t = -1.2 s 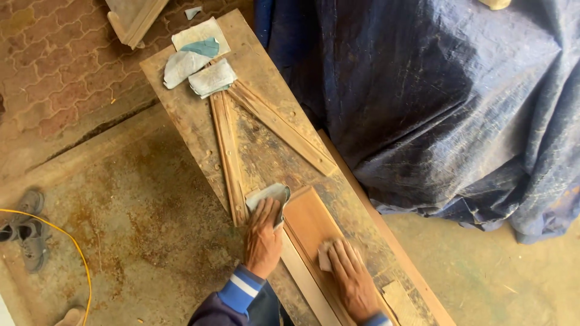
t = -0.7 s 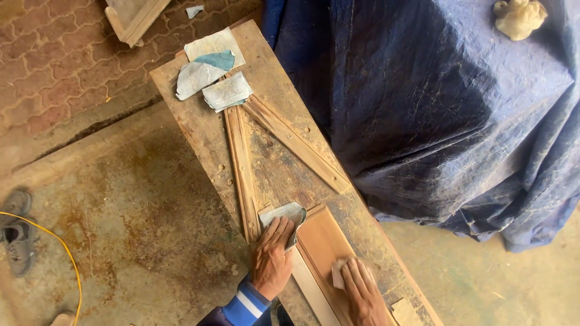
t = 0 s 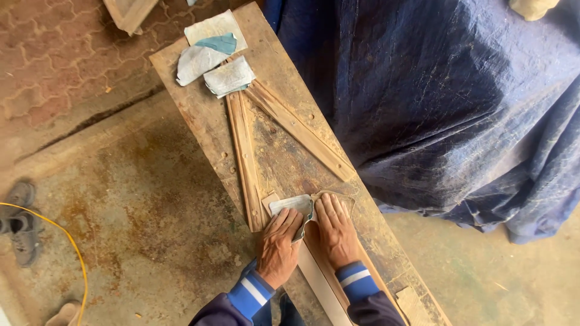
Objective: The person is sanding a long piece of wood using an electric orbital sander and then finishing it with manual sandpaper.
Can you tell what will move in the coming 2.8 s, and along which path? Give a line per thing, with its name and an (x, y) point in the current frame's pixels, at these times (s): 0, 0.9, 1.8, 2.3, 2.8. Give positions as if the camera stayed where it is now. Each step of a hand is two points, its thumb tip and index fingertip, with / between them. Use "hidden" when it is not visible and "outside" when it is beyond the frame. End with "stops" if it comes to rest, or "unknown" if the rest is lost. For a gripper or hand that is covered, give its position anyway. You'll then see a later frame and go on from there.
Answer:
folded grey-blue sandpaper: (295, 209) (288, 207) (279, 205) (279, 203) (277, 201)
worn tan sandpaper pad: (333, 203) (326, 253) (325, 255) (337, 268) (340, 262)
left hand: (301, 233)/(299, 216) (288, 221)/(289, 209) (280, 220)/(281, 208) (281, 219)/(281, 211) (280, 217)/(278, 202)
right hand: (321, 227)/(322, 203) (323, 267)/(320, 244) (326, 275)/(320, 250) (329, 286)/(329, 264) (332, 280)/(342, 254)

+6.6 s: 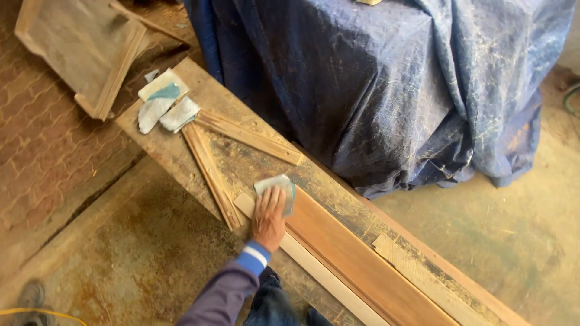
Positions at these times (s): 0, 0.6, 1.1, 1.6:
folded grey-blue sandpaper: (276, 189) (292, 198) (289, 197) (288, 194)
worn tan sandpaper pad: hidden (385, 298) (331, 265) (311, 230)
left hand: (284, 212)/(286, 192) (286, 219)/(292, 203) (283, 213)/(289, 201) (280, 211)/(286, 199)
right hand: (379, 319)/(380, 309) (366, 302)/(373, 289) (324, 278)/(332, 257) (309, 246)/(316, 226)

